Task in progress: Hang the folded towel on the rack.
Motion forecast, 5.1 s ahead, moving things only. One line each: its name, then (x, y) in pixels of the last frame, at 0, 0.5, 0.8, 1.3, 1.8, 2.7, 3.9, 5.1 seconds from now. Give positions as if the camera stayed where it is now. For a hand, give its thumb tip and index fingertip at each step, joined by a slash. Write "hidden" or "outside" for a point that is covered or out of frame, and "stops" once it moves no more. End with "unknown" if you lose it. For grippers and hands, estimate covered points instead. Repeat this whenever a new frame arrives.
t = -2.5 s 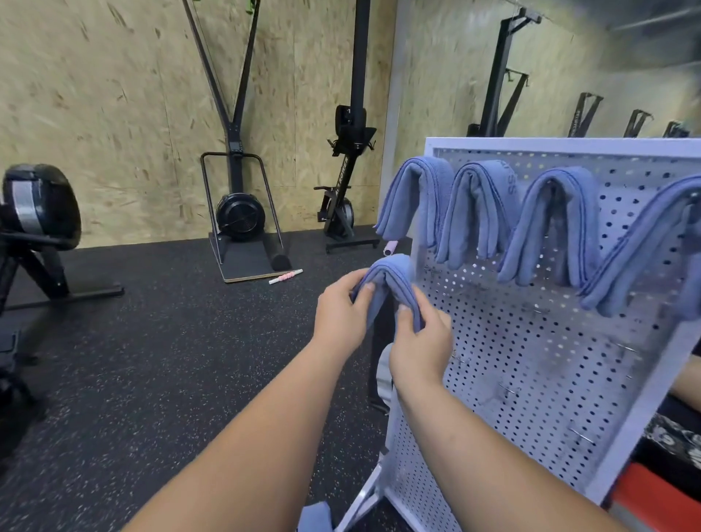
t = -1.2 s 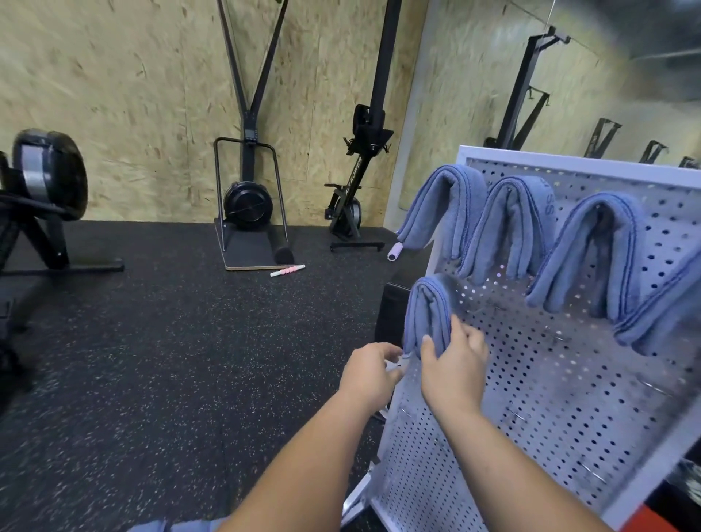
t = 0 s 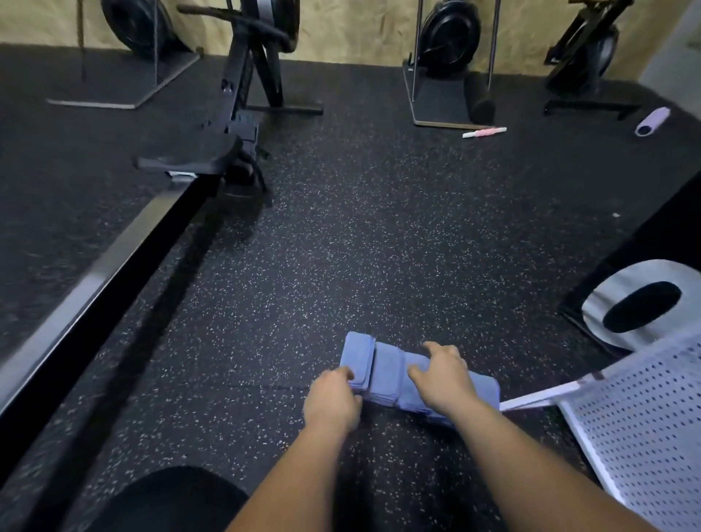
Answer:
folded blue towel: (357, 360) (357, 360) (357, 360) (356, 360) (387, 357) (534, 372) outside outside
left hand: (356, 393)/(352, 372) (355, 385)/(347, 367) (357, 380)/(351, 368) (354, 374)/(348, 372) (376, 364)/(377, 351) (519, 376)/(540, 348) outside outside
right hand: (413, 366)/(427, 344) (378, 359)/(390, 341) (364, 353)/(374, 329) (365, 361)/(369, 345) (383, 354)/(395, 343) (548, 387)/(556, 351) outside outside

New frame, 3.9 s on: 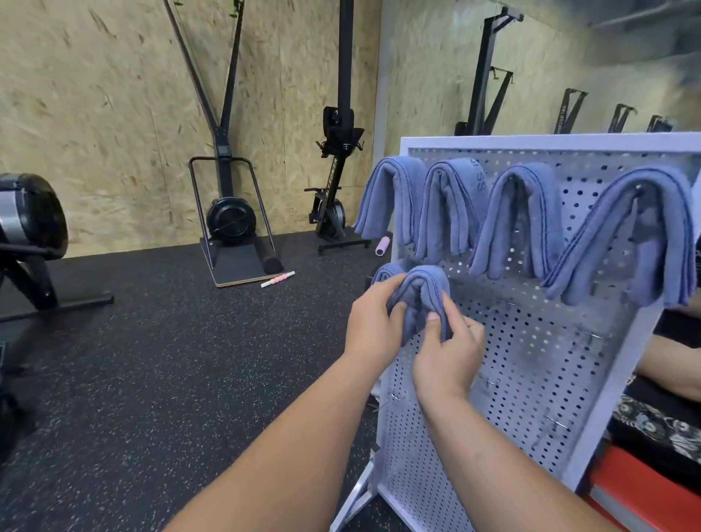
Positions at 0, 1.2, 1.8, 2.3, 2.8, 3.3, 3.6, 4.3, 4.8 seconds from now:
folded blue towel: (423, 294) (438, 306) stops
folded blue towel: (308, 530) (308, 530) (308, 530) (308, 530) (308, 530) (308, 530) outside (300, 527) (297, 510)
left hand: (399, 304)/(407, 277) (414, 382)/(416, 365) outside/(267, 507) outside outside outside outside outside (291, 531)/(290, 504)
right hand: (437, 314)/(445, 290) (438, 347)/(457, 329) (330, 455)/(346, 432) (306, 514)/(319, 489) (309, 529)/(319, 505) (307, 527)/(306, 493) (318, 522)/(309, 509) outside/(310, 505) (288, 504)/(303, 476)

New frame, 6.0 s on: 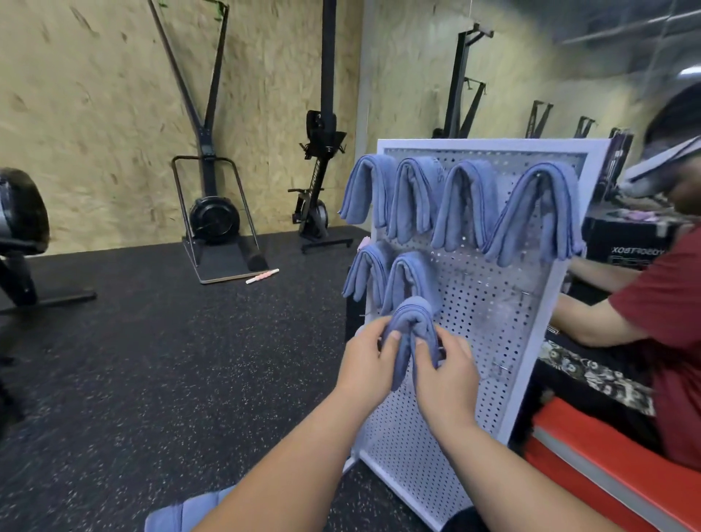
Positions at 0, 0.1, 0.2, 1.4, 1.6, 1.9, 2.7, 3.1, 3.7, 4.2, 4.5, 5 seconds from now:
folded blue towel: (412, 329) (419, 318) (422, 304) (451, 295) (451, 298) (450, 299) (445, 294) stops
left hand: (394, 330)/(403, 322) (401, 319)/(408, 312) (405, 306)/(410, 298) (435, 318)/(429, 316) (434, 325)/(430, 324) (431, 342)/(431, 336) (316, 439)/(309, 420) (253, 489)/(245, 470) (247, 501)/(240, 488) (252, 510)/(247, 497) (254, 519)/(252, 509) (258, 510)/(254, 505)
right hand: (422, 338)/(425, 328) (431, 328)/(435, 315) (436, 318)/(444, 301) (467, 302)/(472, 294) (461, 302)/(465, 293) (458, 312)/(465, 302) (353, 393)/(366, 375) (305, 443)/(321, 425) (275, 481)/(285, 462) (266, 492)/(273, 468) (266, 495)/(268, 473) (263, 496)/(269, 476)

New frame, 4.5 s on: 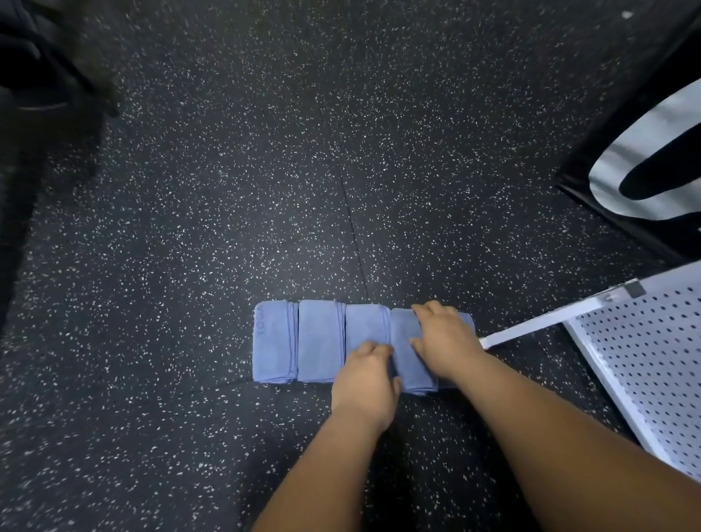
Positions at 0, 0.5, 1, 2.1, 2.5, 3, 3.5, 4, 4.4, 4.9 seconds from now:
folded blue towel: (409, 349) (416, 352) (463, 359) outside hidden hidden hidden hidden outside outside
left hand: (396, 374)/(393, 355) (405, 374)/(400, 363) (454, 394)/(454, 381) unknown
right hand: (412, 336)/(416, 301) (415, 355)/(426, 325) (453, 373)/(486, 339) unknown

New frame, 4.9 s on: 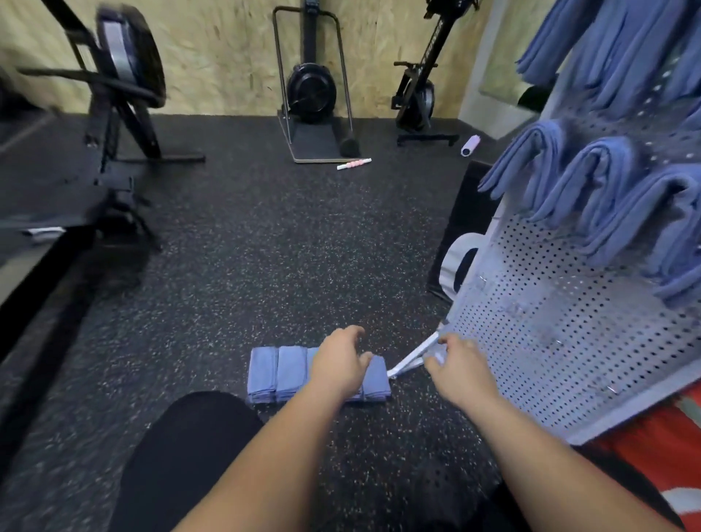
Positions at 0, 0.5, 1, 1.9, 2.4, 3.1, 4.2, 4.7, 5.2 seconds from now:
folded blue towel: (320, 368) (320, 368) (320, 368) (318, 368) (329, 355) (383, 316) (472, 269) (485, 216) (496, 228)
left hand: (369, 349)/(361, 327) (320, 369)/(312, 351) (312, 369)/(305, 354) (314, 379)/(309, 367) (324, 357)/(319, 356) (383, 322)/(379, 306) (440, 274)/(454, 264) (457, 224)/(471, 217) (475, 241)/(474, 241)
right hand: (427, 354)/(439, 343) (373, 367)/(383, 354) (328, 364)/(337, 351) (321, 362)/(322, 347) (326, 353)/(337, 345) (388, 318)/(388, 306) (492, 284)/(492, 276) (496, 239)/(503, 225) (508, 241)/(512, 234)

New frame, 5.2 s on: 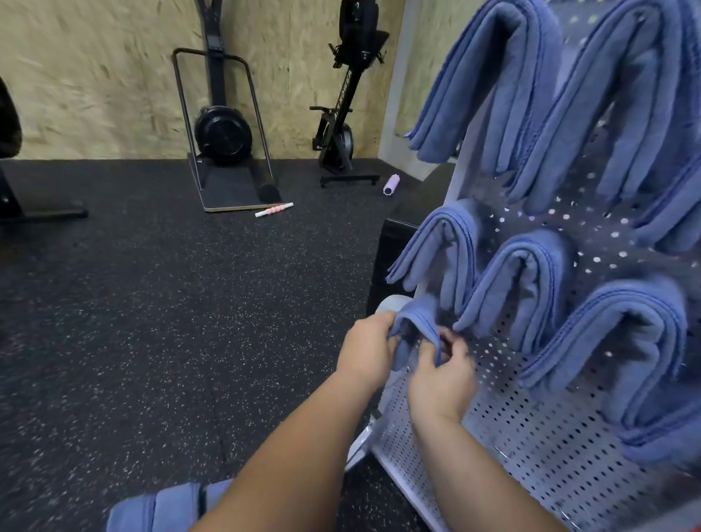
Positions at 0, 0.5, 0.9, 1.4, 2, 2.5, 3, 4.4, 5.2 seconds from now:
folded blue towel: (176, 509) (176, 509) (176, 509) (176, 509) (176, 509) (175, 525) (181, 528) (381, 413) (457, 362)
left hand: (394, 337)/(394, 338) (398, 352)/(394, 350) (364, 409)/(360, 381) (233, 491)/(225, 469) outside/(148, 516) outside/(153, 528) (165, 527)/(154, 529) (365, 412)/(382, 390) (431, 358)/(437, 338)
right hand: (432, 339)/(436, 328) (416, 348)/(428, 344) (383, 391)/(406, 371) (276, 469)/(293, 447) (190, 513)/(210, 483) (181, 503)/(187, 472) (191, 522)/(195, 501) (387, 413)/(403, 382) (479, 393)/(491, 371)

